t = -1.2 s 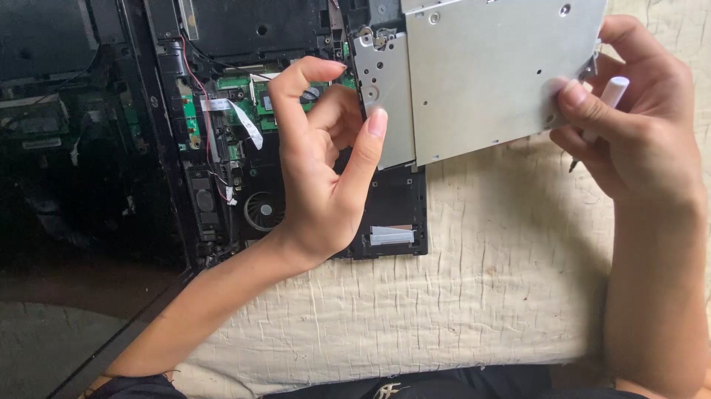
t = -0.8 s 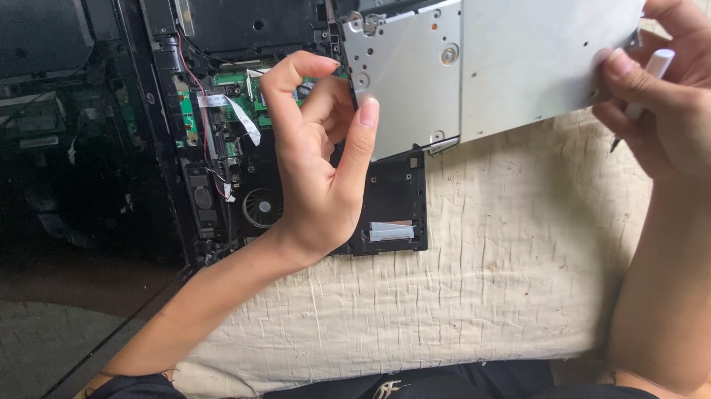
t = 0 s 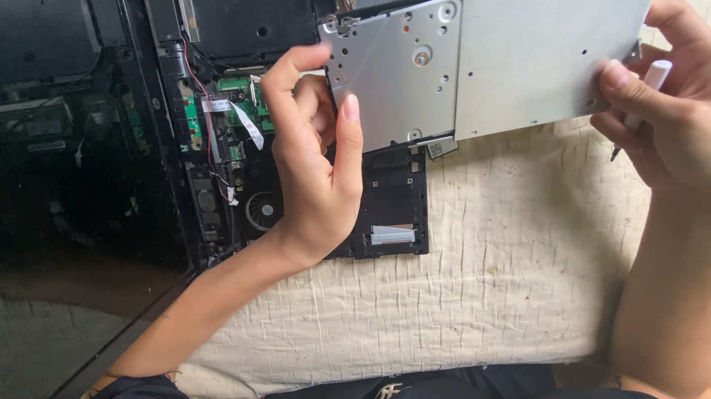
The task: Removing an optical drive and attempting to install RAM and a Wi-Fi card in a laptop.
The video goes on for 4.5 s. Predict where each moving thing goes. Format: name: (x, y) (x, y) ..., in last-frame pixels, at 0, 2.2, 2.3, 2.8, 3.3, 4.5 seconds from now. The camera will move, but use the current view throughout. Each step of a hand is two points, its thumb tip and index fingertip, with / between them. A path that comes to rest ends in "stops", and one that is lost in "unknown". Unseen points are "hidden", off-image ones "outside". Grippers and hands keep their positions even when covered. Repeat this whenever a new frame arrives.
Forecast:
silver optical drive: (483, 64) (614, 45) stops
white screwdriver: (640, 107) hidden hidden (360, 35) (344, 65) (364, 70)
left hand: (353, 106)/(321, 53) (433, 173)/(349, 97) (428, 167)/(339, 97) (407, 171)/(332, 112) (392, 179)/(343, 125) (399, 177)/(332, 119)
right hand: (605, 71)/(617, 16) (644, 26)/(615, 69) (606, 35)/(580, 76) (321, 45)/(334, 46) (319, 61)/(333, 62) (334, 43)/(353, 66)

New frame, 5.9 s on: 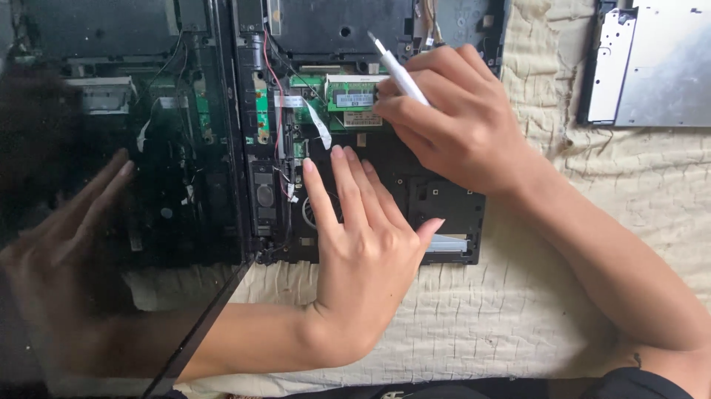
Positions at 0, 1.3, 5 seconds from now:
white screwdriver: (400, 75) (572, 50) (370, 110)
left hand: (433, 215)/(356, 169) (426, 199)/(398, 121) unknown
right hand: (385, 110)/(381, 109) (560, 17)/(545, 7) (345, 119)/(350, 110)

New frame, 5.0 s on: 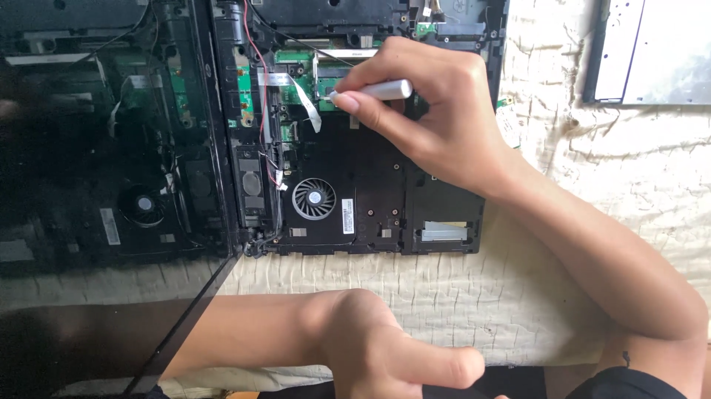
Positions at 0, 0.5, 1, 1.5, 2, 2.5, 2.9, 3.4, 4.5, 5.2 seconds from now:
white screwdriver: (370, 92) (368, 96) (370, 107) (395, 90) (443, 76) (448, 76) (447, 82) (434, 97) (428, 117) (431, 116)
right hand: (342, 102)/(347, 92) (345, 110)/(344, 95) (345, 124)/(344, 109) (357, 97)/(363, 92) (410, 55)/(420, 76) (413, 61)/(425, 80) (412, 62)/(424, 87) (396, 83)/(412, 107) (382, 99)/(399, 111) (383, 101)/(397, 113)

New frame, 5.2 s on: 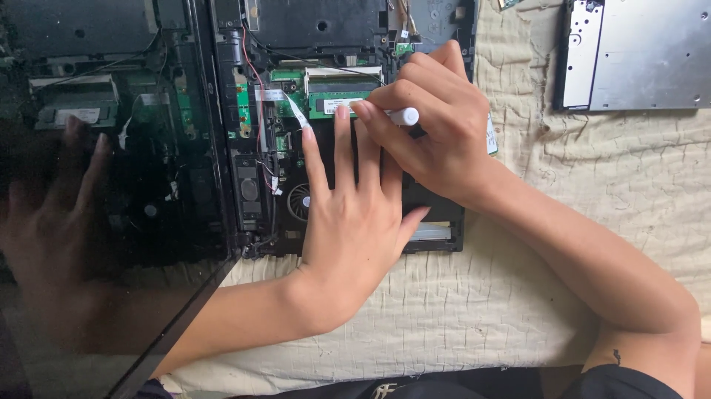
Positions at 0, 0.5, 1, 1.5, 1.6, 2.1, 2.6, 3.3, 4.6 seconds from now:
white screwdriver: (400, 116) (426, 78) (421, 72) (418, 77) (420, 76) (395, 51) (362, 118) (357, 98) (309, 117)
green RAM stick with white label: (342, 105) (342, 105) (342, 105) (342, 105) (342, 105) (352, 105) (357, 106) (354, 107) (354, 97)
left hand: (424, 205)/(382, 133) (430, 211)/(405, 125) (427, 214)/(400, 148) (422, 202)/(381, 131) (422, 201)/(382, 131) (416, 206)/(364, 156) (422, 213)/(361, 165) (418, 209)/(359, 173) (424, 200)/(370, 192)
right hand: (356, 104)/(369, 115) (408, 56)/(409, 81) (401, 57)/(401, 69) (396, 58)/(402, 81) (399, 57)/(404, 79) (399, 109)/(384, 102) (379, 131)/(388, 144) (367, 141)/(375, 135) (335, 133)/(350, 141)

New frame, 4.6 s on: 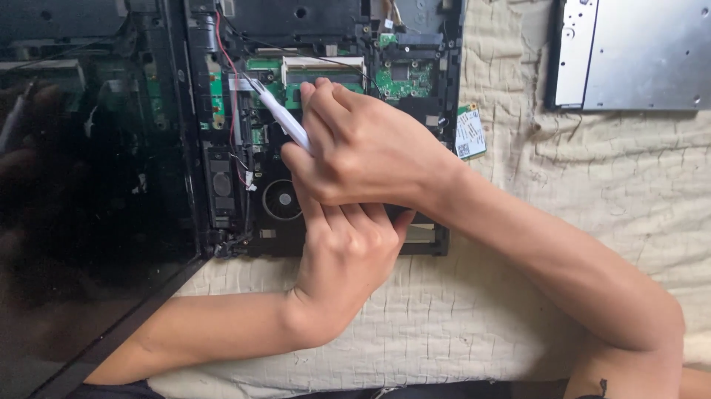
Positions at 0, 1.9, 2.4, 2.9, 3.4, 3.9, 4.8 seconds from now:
white screwdriver: (282, 115) hidden hidden hidden (360, 161) (357, 159) (387, 129)
green RAM stick with white label: (323, 95) (544, 98) stops
left hand: (404, 205)/(348, 195) (401, 211)/(336, 155) (404, 210)/(340, 153) (408, 210)/(342, 153) (410, 208)/(346, 162) (408, 210)/(345, 163) (399, 199)/(334, 138)

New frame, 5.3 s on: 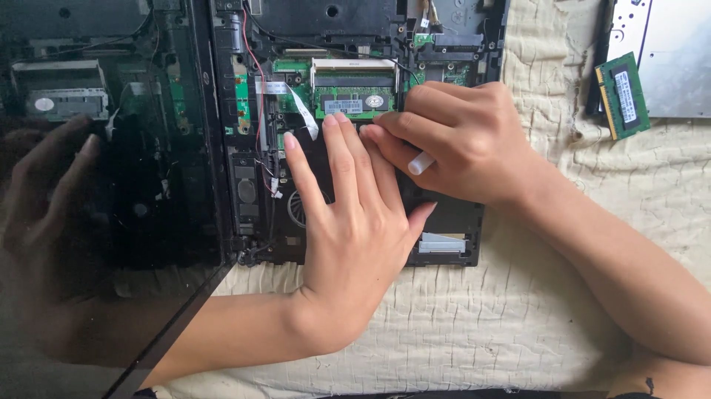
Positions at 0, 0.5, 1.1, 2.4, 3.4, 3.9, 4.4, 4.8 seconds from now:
white screwdriver: (422, 162) (420, 154) (698, 86) (593, 71) (368, 152) (362, 162) (380, 140) (458, 130)
green RAM stick with white label: (622, 96) (622, 96) (622, 96) (470, 112) (305, 70) (303, 55) (314, 80) (331, 79)
left hand: (427, 196)/(358, 133) (430, 201)/(364, 136) (414, 203)/(440, 139) (420, 194)/(429, 162) (360, 188)/(335, 128) (359, 176)/(338, 112) (364, 192)/(341, 122) (361, 187)/(345, 116)
right hand: (379, 118)/(394, 134) (383, 122)/(394, 127) (631, 116)/(663, 72) (505, 97)/(501, 76) (359, 102)/(359, 103) (360, 86)/(352, 101) (361, 87)/(360, 90) (415, 86)/(436, 94)

